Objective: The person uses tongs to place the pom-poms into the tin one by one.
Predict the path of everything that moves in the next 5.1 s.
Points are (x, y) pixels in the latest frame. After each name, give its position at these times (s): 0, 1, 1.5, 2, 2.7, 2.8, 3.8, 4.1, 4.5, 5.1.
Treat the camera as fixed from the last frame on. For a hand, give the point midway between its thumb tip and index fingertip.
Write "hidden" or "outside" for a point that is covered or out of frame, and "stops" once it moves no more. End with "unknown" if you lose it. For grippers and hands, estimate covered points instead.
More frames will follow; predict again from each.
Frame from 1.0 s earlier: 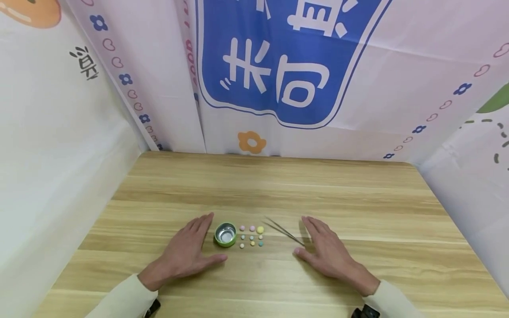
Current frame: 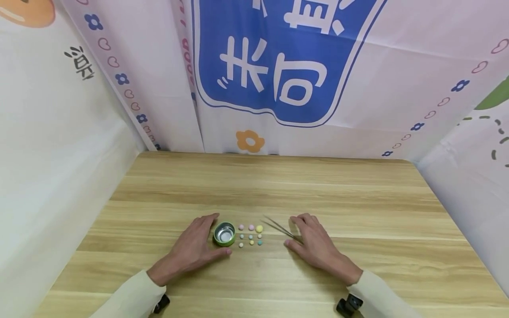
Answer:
metal tweezers: (284, 231) (282, 228) (282, 228) (280, 225) (275, 225) (273, 225) (261, 228) (260, 228) (261, 228) (257, 226)
right hand: (282, 229) (272, 229) (272, 229) (272, 226) (265, 226) (264, 226) (254, 228) stops

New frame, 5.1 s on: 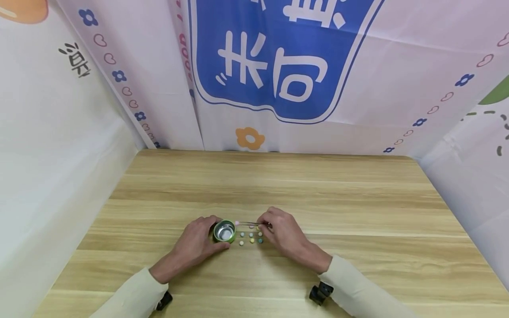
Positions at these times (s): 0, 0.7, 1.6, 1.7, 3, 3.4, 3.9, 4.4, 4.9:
metal tweezers: (257, 224) (249, 229) (255, 228) (259, 228) (271, 227) (270, 225) (269, 224) (261, 223) (254, 225)
pink pom-pom: (237, 223) (230, 230) stops
pink pom-pom: (251, 226) (251, 226) (251, 226) (251, 226) (251, 226) (251, 226) (250, 224) (242, 223) (235, 225)
right hand: (252, 225) (245, 229) (247, 229) (251, 228) (264, 227) (264, 226) (263, 225) (257, 224) (250, 226)

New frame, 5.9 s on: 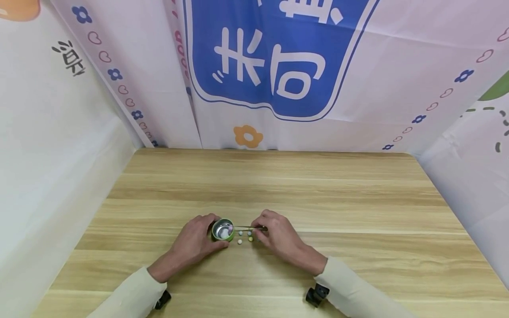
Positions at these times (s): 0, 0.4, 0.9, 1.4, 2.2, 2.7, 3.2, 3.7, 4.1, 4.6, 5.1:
metal tweezers: (250, 228) (255, 226) (264, 224) (269, 225) (272, 227) (270, 227) (269, 224) (257, 223) (250, 225) stops
large yellow pom-pom: (254, 227) (254, 227) (254, 227) (254, 227) (253, 226) (252, 227) (250, 223) (237, 222) (231, 224) stops
right hand: (246, 229) (249, 227) (256, 225) (261, 226) (264, 228) (265, 227) (263, 225) (252, 225) (245, 227) stops

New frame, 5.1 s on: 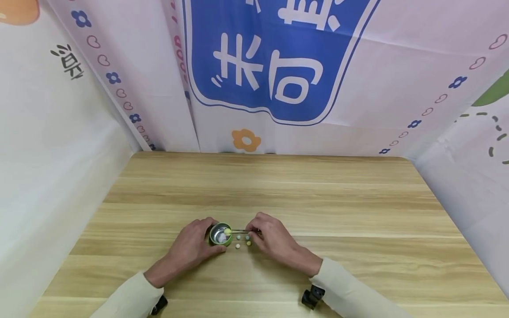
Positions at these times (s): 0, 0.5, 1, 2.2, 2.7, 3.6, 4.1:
metal tweezers: (246, 231) (246, 233) (253, 230) (256, 234) (256, 230) (249, 232) (249, 232)
small light blue pom-pom: (239, 237) (239, 237) (239, 237) (238, 236) (236, 231) (229, 232) (225, 232)
right hand: (241, 232) (240, 234) (246, 231) (252, 235) (250, 231) (245, 233) (244, 233)

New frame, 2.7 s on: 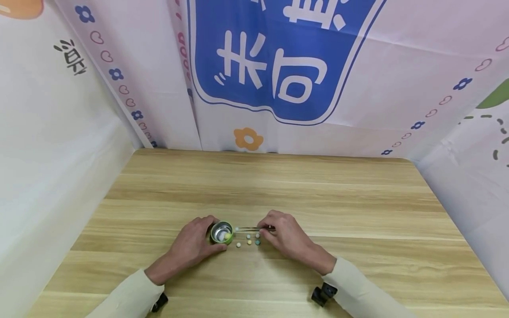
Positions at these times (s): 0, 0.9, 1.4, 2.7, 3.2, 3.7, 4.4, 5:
metal tweezers: (257, 229) (250, 231) (250, 232) (263, 233) (268, 233) (268, 234) (265, 231) (257, 229)
small light blue pom-pom: (237, 230) (230, 231) stops
small light blue pom-pom: (248, 237) (248, 237) (248, 237) (248, 237) (248, 237) (248, 235) (245, 231) (236, 229)
right hand: (252, 230) (247, 232) (245, 232) (258, 234) (262, 235) (262, 235) (260, 232) (252, 230)

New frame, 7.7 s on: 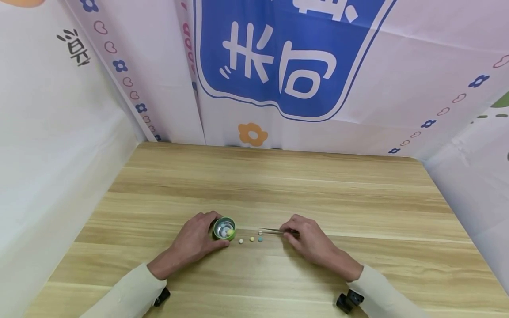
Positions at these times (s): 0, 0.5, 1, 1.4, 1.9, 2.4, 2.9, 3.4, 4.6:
metal tweezers: (279, 231) (281, 232) (281, 232) (279, 230) (270, 228) (265, 227) (257, 227) stops
small cream pom-pom: (260, 233) (261, 232) (261, 232) (258, 228) (250, 226) (244, 226) (236, 225) (232, 226) (230, 226)
right hand: (275, 232) (277, 234) (277, 234) (274, 231) (265, 228) (260, 228) (254, 228) stops

